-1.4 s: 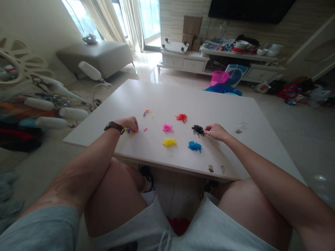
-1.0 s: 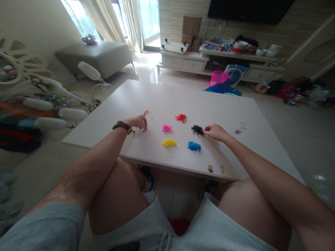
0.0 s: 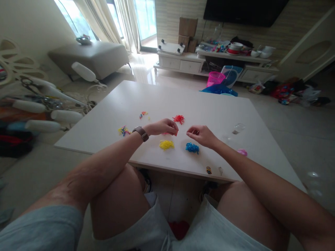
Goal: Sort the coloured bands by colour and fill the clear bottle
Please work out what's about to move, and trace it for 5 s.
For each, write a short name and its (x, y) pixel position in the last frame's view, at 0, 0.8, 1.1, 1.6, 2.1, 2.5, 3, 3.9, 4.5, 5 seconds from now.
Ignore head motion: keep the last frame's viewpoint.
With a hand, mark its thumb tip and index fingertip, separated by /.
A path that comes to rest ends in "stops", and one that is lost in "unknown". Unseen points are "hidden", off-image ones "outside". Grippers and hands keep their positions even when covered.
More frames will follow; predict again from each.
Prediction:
red rubber band: (176, 135) (185, 132) (186, 132) (187, 131) (186, 131) (187, 132) hidden hidden hidden hidden
left hand: (178, 133)/(178, 133) (187, 131)/(186, 130) (187, 132)/(186, 130) (180, 137)/(180, 135) (173, 141)/(172, 140) (183, 137)/(186, 134) (172, 125)/(175, 121) (138, 117)/(140, 114) (139, 123)/(143, 120) (145, 119)/(141, 117)
right hand: (187, 134)/(188, 136) (184, 134)/(187, 134) (186, 134)/(186, 134) (190, 132)/(188, 133) (190, 134)/(188, 134) (189, 133)/(188, 134) (190, 131)/(190, 131) (194, 130)/(193, 132) stops

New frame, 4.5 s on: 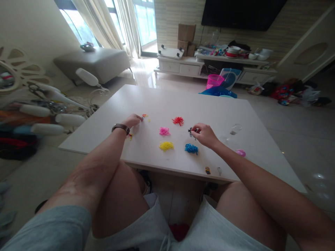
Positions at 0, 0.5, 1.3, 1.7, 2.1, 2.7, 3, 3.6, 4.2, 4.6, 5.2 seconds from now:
blue rubber band: (141, 121) (142, 120) (183, 135) (184, 134) (191, 142) hidden hidden hidden hidden hidden hidden
left hand: (140, 125)/(144, 122) (145, 121)/(142, 119) (182, 136)/(185, 131) (183, 136)/(185, 132) (177, 132)/(178, 128) (177, 125)/(177, 121) (179, 123)/(180, 117) (176, 119)/(177, 115) (146, 106)/(146, 103) (141, 121)/(142, 117) (148, 124)/(147, 123)
right hand: (192, 132)/(192, 133) (193, 132)/(192, 134) (184, 136)/(183, 134) (187, 135)/(185, 137) (195, 142)/(193, 143) (197, 145)/(195, 145) (196, 145)/(195, 145) (197, 144)/(195, 145) (194, 145)/(192, 145) stops

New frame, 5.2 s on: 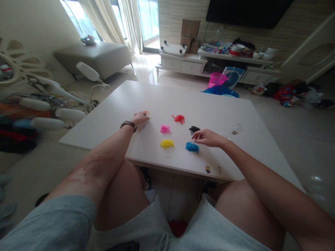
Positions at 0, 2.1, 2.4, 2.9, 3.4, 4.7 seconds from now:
black rubber band: hidden hidden (144, 117) (177, 127) (185, 132) (198, 129)
left hand: (149, 121)/(148, 120) (145, 120)/(143, 118) (145, 119)/(143, 118) (176, 130)/(175, 128) (185, 137)/(185, 132) (179, 130)/(177, 130)
right hand: (195, 142)/(193, 141) (195, 143)/(193, 143) (195, 144)/(192, 143) (190, 134)/(189, 133) (186, 134)/(184, 133) (199, 131)/(198, 129)

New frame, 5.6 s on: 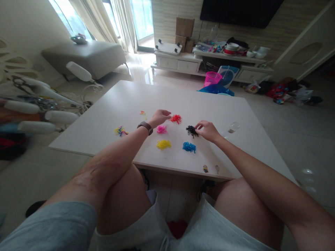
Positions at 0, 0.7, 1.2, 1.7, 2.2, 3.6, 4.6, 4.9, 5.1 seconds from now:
red rubber band: (142, 112) (142, 112) (142, 113) (141, 113) (159, 115) hidden hidden hidden hidden
left hand: (171, 117)/(171, 114) (141, 118)/(141, 116) (142, 120)/(144, 116) (142, 118)/(141, 116) (159, 118)/(158, 116) (163, 125)/(166, 122) (181, 134)/(181, 133) (167, 140)/(168, 140) (165, 143)/(166, 142)
right hand: (197, 130)/(195, 130) (197, 130)/(195, 131) (197, 131)/(195, 131) (197, 130)/(195, 131) (195, 130)/(193, 130) (188, 131)/(187, 133) (183, 136)/(183, 132) stops

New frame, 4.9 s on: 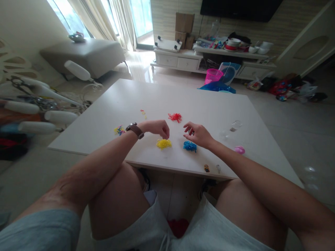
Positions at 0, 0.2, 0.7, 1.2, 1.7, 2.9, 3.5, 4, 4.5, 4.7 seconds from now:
yellow rubber band: hidden hidden hidden (126, 132) (132, 128) (142, 130) (175, 138) (171, 142) hidden hidden
left hand: (167, 139)/(168, 139) (165, 142)/(167, 141) (135, 122)/(134, 120) (125, 135)/(127, 132) (130, 130)/(129, 130) (141, 132)/(140, 132) (175, 140)/(174, 140) (171, 133)/(171, 132) (173, 134)/(174, 134) (173, 136)/(174, 134)
right hand: (184, 136)/(183, 130) (185, 136)/(184, 130) (186, 135)/(184, 131) (188, 136)/(185, 132) (188, 136)/(185, 133) (186, 138)/(185, 137) (178, 141)/(177, 143) (172, 143)/(172, 145) (175, 136)/(175, 137) (175, 136)/(174, 138)

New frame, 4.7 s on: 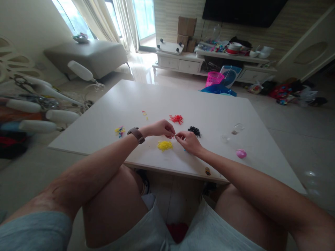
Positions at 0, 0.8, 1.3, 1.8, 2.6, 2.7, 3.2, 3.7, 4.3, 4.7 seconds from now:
pink rubber band: hidden hidden hidden hidden (172, 140) (173, 139) (174, 137) (159, 127) hidden hidden
left hand: (174, 138)/(175, 136) (170, 140)/(172, 135) (169, 141)/(172, 136) (168, 141)/(171, 136) (173, 139)/(175, 134) (173, 139)/(174, 134) (175, 138)/(175, 137) (159, 128)/(159, 127) (171, 134)/(172, 130) (174, 137)/(175, 133)
right hand: (176, 138)/(175, 140) (199, 130)/(200, 132) (199, 136)/(199, 137) (197, 134)/(200, 136) (179, 149)/(173, 143) (179, 147)/(174, 143) (181, 144)/(175, 141) (183, 141)/(178, 138) (181, 143)/(174, 138) (178, 146)/(170, 140)

